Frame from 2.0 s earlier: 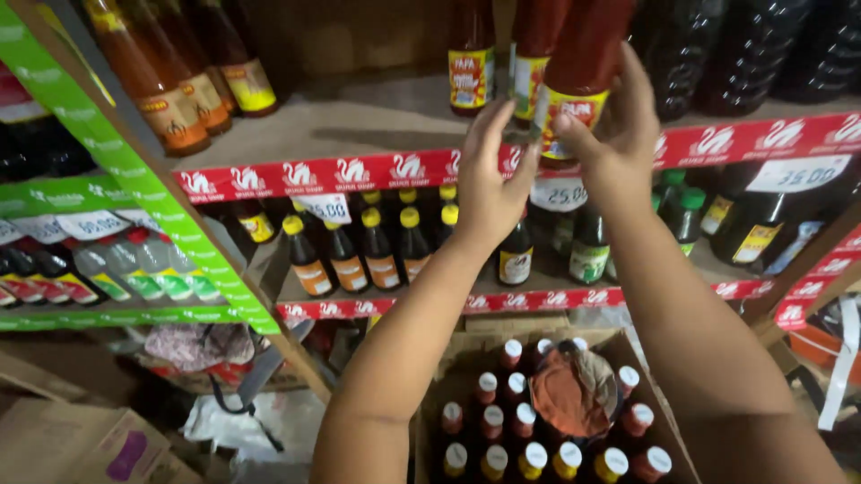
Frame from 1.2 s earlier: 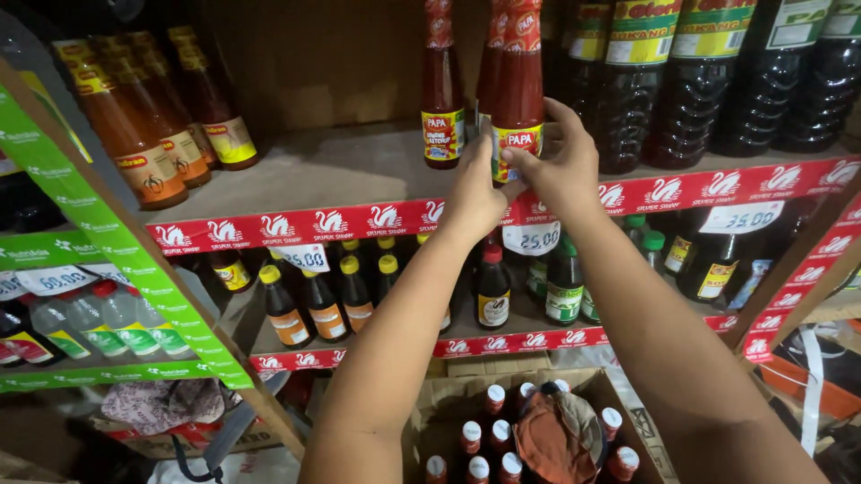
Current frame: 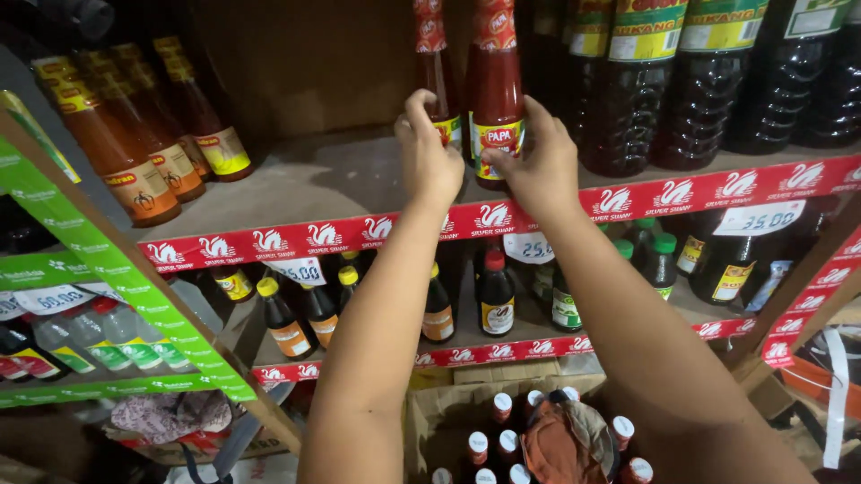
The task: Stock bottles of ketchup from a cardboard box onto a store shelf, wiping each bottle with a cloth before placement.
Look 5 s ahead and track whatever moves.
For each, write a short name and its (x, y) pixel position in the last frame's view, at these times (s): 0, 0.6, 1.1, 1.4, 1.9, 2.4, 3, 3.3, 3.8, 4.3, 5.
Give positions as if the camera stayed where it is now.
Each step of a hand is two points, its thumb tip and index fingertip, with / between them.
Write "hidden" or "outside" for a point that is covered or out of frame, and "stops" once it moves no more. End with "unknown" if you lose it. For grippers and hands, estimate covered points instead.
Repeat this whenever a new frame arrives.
red Papa ketchup bottle: (496, 105) (507, 83) (532, 74) (548, 68) (544, 79) (530, 72) (514, 63) (514, 63) (514, 63) (514, 63) (508, 75)
red Papa ketchup bottle: (436, 89) (474, 101) (514, 107) (516, 100) (504, 99) (484, 93) (436, 94) (424, 99) (409, 93) (395, 89) (385, 88)
red Papa ketchup bottle: (477, 83) (477, 83) (477, 83) (477, 83) (477, 83) (519, 83) (485, 93) (470, 95) (452, 86) (437, 83) (428, 82)
left hand: (448, 148)/(428, 96) (488, 161)/(450, 120) (521, 173)/(481, 116) (526, 168)/(497, 119) (525, 166)/(473, 118) (509, 160)/(442, 109) (460, 157)/(409, 111) (445, 161)/(397, 118) (430, 156)/(393, 124) (416, 149)/(391, 128) (403, 145)/(376, 131)
right hand: (487, 159)/(524, 96) (517, 147)/(541, 97) (510, 150)/(532, 101) (517, 153)/(544, 107) (535, 135)/(562, 91) (509, 134)/(527, 94) (481, 145)/(506, 97) (470, 149)/(500, 104) (456, 142)/(477, 116) (444, 134)/(465, 125) (495, 108)/(544, 48)

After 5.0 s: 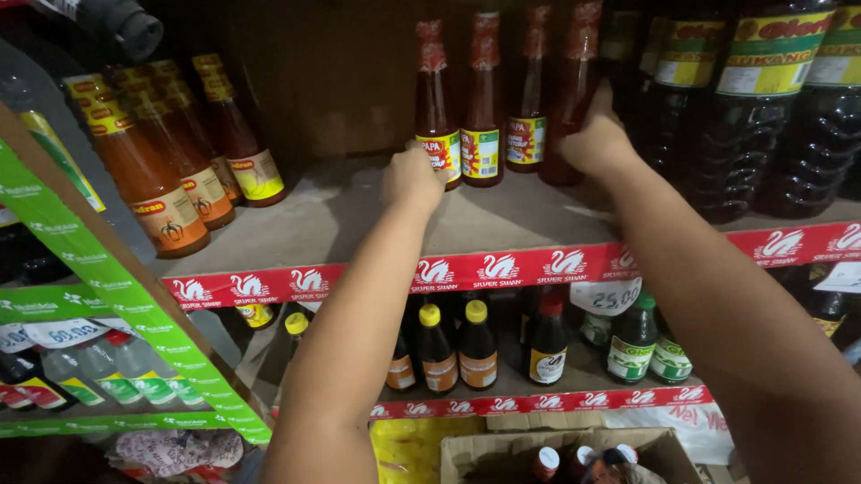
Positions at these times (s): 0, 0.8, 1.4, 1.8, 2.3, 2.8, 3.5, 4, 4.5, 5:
red Papa ketchup bottle: (572, 102) (546, 108) (548, 106) (547, 101) (538, 100) (540, 103) (533, 103) stops
red Papa ketchup bottle: (435, 113) (436, 111) (436, 111) (436, 111) (436, 111) (434, 109) (484, 109) stops
left hand: (449, 174)/(420, 158) (489, 175)/(505, 155) (494, 178)/(501, 167) (495, 177)/(500, 167) (501, 170)/(501, 162) (454, 157)/(403, 116) (499, 164)/(466, 132) stops
right hand: (553, 137)/(614, 74) (537, 164)/(569, 111) (538, 166)/(582, 111) (534, 162)/(574, 110) (527, 158)/(563, 123) (532, 164)/(560, 132) (528, 163)/(551, 143) (531, 161)/(546, 141) (523, 155)/(559, 116) (520, 161)/(559, 121)

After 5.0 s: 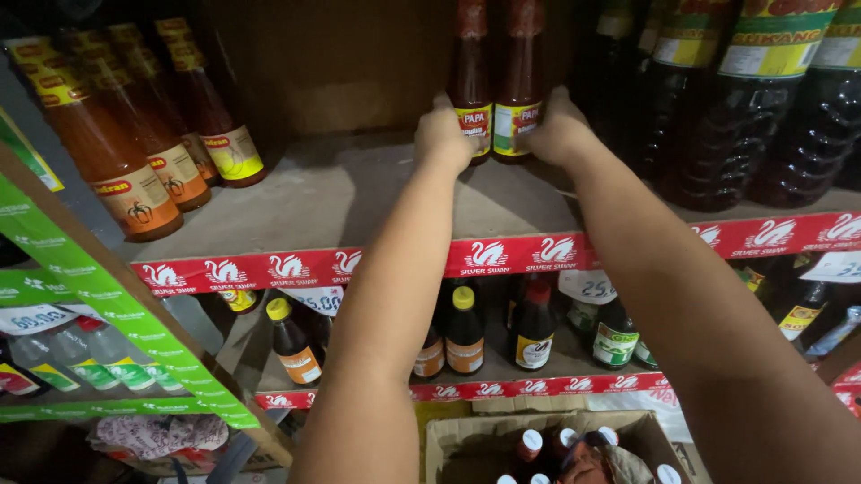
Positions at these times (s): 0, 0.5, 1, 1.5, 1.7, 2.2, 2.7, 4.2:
red Papa ketchup bottle: (519, 86) (520, 83) (521, 78) (527, 72) (533, 74) (603, 185) stops
red Papa ketchup bottle: (471, 86) (473, 83) (473, 81) (474, 71) (482, 67) (537, 177) stops
red Papa ketchup bottle: (666, 476) (666, 476) (666, 476) (666, 476) (666, 476) (666, 476) (666, 476) (694, 477)
orange and grey cloth: (604, 464) (604, 464) (604, 464) (604, 464) (604, 464) (604, 464) outside (711, 463)
left hand: (485, 145)/(448, 109) (486, 144)/(451, 110) (481, 143)/(455, 110) (485, 139)/(452, 103) (494, 120)/(439, 55) (568, 390)/(577, 359) outside outside/(593, 462)
right hand: (509, 144)/(549, 103) (507, 145)/(548, 102) (509, 143)/(549, 100) (509, 137)/(554, 89) (519, 113)/(575, 48) (591, 386)/(595, 355) outside (713, 448)/(723, 441)

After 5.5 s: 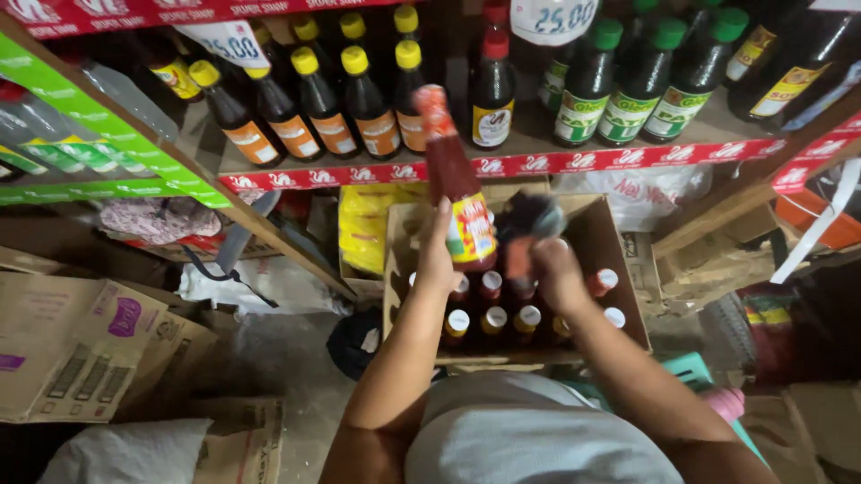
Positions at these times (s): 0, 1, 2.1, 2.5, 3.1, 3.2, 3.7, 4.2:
red Papa ketchup bottle: (456, 186) (463, 168) (416, 137) outside outside outside outside outside
orange and grey cloth: (527, 231) (486, 211) (502, 183) outside outside outside outside (595, 194)
left hand: (442, 206)/(460, 196) (464, 232)/(447, 185) (458, 177)/(405, 112) outside outside outside outside (549, 196)/(550, 171)
right hand: (538, 248)/(535, 258) (489, 188)/(476, 182) (515, 190)/(512, 151) outside outside outside outside (596, 197)/(600, 177)

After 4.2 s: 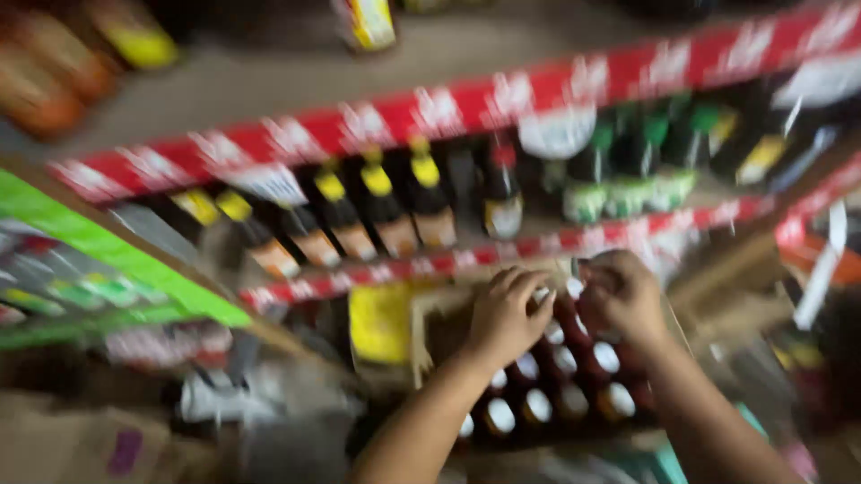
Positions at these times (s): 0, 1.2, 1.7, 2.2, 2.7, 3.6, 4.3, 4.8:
red Papa ketchup bottle: hidden (625, 371) (645, 336) (630, 332) (505, 281) (520, 310) (482, 307) (475, 164)
orange and grey cloth: (592, 285) (613, 353) (672, 298) (639, 243) (551, 356) (539, 292) (533, 318) (544, 274)
left hand: (552, 295)/(548, 273) (585, 374)/(581, 352) (622, 367)/(594, 323) (617, 343)/(606, 313) (529, 318)/(507, 293) (536, 353)/(495, 299) (501, 345)/(468, 296) (499, 240)/(427, 169)
right hand: (594, 286)/(593, 268) (615, 373)/(602, 348) (666, 313)/(663, 291) (621, 254)/(646, 217) (561, 360)/(554, 329) (534, 281)/(527, 264) (526, 314)/(507, 299) (509, 241)/(483, 175)

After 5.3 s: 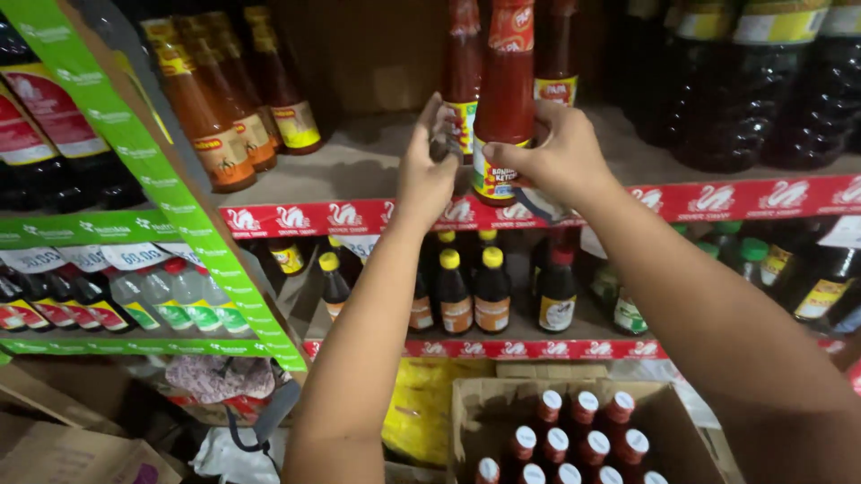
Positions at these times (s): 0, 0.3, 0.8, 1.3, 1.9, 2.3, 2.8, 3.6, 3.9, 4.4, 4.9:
red Papa ketchup bottle: (506, 110) (501, 92) (497, 96) (499, 91) (486, 86) (477, 79) (471, 76) (468, 88) (468, 88) hidden hidden
orange and grey cloth: (541, 202) (539, 187) (540, 190) (544, 187) (521, 181) (506, 173) (512, 174) (523, 175) (602, 232) (659, 458) (668, 450)
left hand: (458, 157)/(441, 95) (472, 131)/(436, 85) (477, 115)/(455, 55) (468, 134)/(450, 69) (450, 119)/(446, 93) (456, 125)/(454, 92) (463, 130)/(452, 104) (456, 117)/(464, 95) (542, 225)/(556, 203) (595, 450)/(595, 428) (588, 473)/(587, 447)
right hand: (490, 153)/(498, 121) (488, 137)/(499, 111) (485, 146)/(499, 116) (496, 152)/(502, 116) (475, 145)/(493, 110) (468, 135)/(500, 104) (462, 126)/(496, 116) (490, 125)/(501, 105) (609, 243)/(595, 191) (674, 419)/(668, 407) (661, 454)/(659, 418)

